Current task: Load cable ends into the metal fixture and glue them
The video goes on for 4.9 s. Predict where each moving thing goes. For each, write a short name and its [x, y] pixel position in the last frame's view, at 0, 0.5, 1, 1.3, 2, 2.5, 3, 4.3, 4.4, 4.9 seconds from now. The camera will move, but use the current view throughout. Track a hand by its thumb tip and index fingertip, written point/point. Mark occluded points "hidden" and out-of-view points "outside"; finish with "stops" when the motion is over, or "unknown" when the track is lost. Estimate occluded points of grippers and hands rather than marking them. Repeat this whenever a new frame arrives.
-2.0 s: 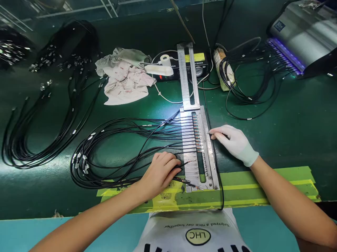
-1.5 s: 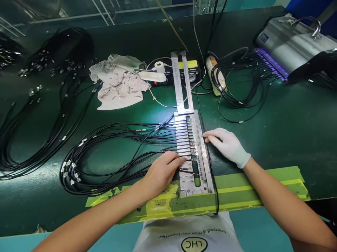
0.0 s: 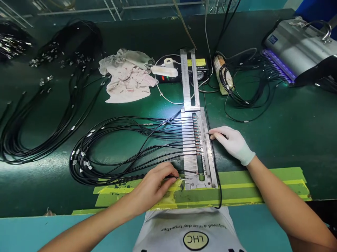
black cable with stripped end: [161, 171] [163, 166] [166, 155] [169, 154] [168, 152] [179, 160] [179, 160] hidden hidden hidden
black cable with stripped end: hidden [133, 180] [133, 180] [133, 180] [133, 180] [144, 186] hidden [163, 163] stops
left hand: [175, 179]/[178, 180] [180, 173]/[187, 170] [183, 162]/[188, 157] [186, 162]/[190, 155] [180, 165]/[190, 157] [171, 193]/[173, 191] unknown

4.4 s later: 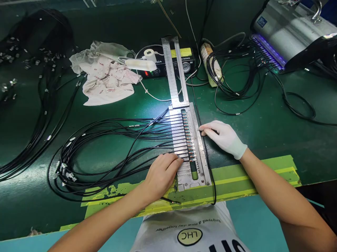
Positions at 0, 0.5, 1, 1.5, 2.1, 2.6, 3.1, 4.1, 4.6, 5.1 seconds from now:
black cable with stripped end: [162, 198] [162, 198] [162, 198] [162, 198] [146, 196] [149, 175] [152, 171] [129, 179] stops
left hand: [177, 166]/[182, 162] [178, 166]/[185, 162] [173, 168]/[184, 161] [183, 170]/[195, 162] [153, 200]/[156, 200] [172, 175]/[184, 167] [176, 173]/[187, 166] [179, 202]/[177, 198] [173, 198]/[167, 189] outside
right hand: [206, 130]/[200, 130] [206, 130]/[200, 130] [206, 129]/[201, 129] [206, 132]/[201, 131] [205, 132]/[200, 131] [206, 131]/[200, 131] [206, 131]/[200, 130] [191, 143]/[186, 134] [191, 135]/[188, 126] [193, 134]/[191, 125]

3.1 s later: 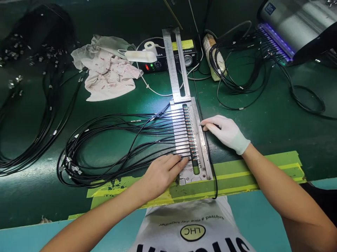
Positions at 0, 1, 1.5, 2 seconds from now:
black cable with stripped end: [153, 165] [131, 172] stops
left hand: [177, 167]/[188, 160] [180, 195]/[178, 191] [174, 191]/[168, 182] outside
right hand: [208, 124]/[202, 124] [192, 137]/[187, 128] [192, 129]/[189, 120] [195, 128]/[192, 120]

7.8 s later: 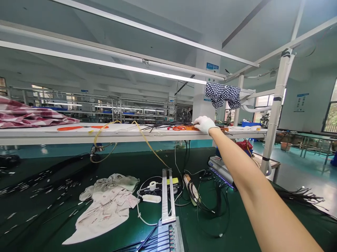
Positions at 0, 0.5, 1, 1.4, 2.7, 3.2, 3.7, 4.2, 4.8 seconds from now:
long curled black cable: [187, 125] [197, 115] [194, 108] [193, 108] hidden outside outside outside outside
right hand: [195, 125]/[196, 123] [206, 103]/[204, 105] stops

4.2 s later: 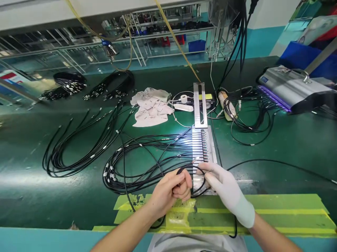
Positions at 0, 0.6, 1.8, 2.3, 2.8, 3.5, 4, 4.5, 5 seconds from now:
long curled black cable: [203, 178] [199, 184] [195, 179] [202, 181] [182, 158] [177, 157] [178, 159] [178, 165] [180, 163]
long black cable: [134, 210] [136, 210] [136, 208] [140, 209] [141, 202] stops
left hand: [184, 174]/[189, 187] [181, 179]/[187, 190] [176, 171]/[188, 179] [190, 193]/[197, 188] [190, 188]/[196, 177] [185, 183]/[189, 176] [178, 184]/[182, 182] [184, 185]/[188, 181] [182, 179]/[187, 174]
right hand: [205, 173]/[199, 167] [197, 179]/[192, 174] [201, 179]/[196, 174] [202, 188]/[200, 172] [212, 172]/[208, 174] [211, 178]/[208, 179] [214, 173]/[210, 175] [209, 181]/[207, 178] [210, 178]/[206, 174]

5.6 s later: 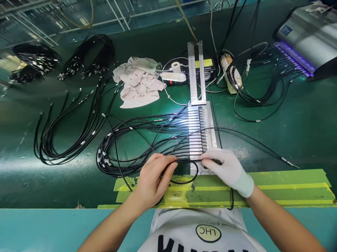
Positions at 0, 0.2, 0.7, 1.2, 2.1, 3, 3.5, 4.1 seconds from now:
long curled black cable: [176, 143] [177, 143] [182, 138] stops
long black cable: [131, 189] [131, 189] [159, 202] [149, 199] [129, 194] stops
right hand: [202, 161]/[198, 160] [206, 159]/[208, 150] [207, 160]/[206, 161] [204, 161]/[211, 167] [217, 159]/[210, 165] [217, 156]/[210, 163] [217, 157]/[209, 162] [214, 156]/[209, 159]

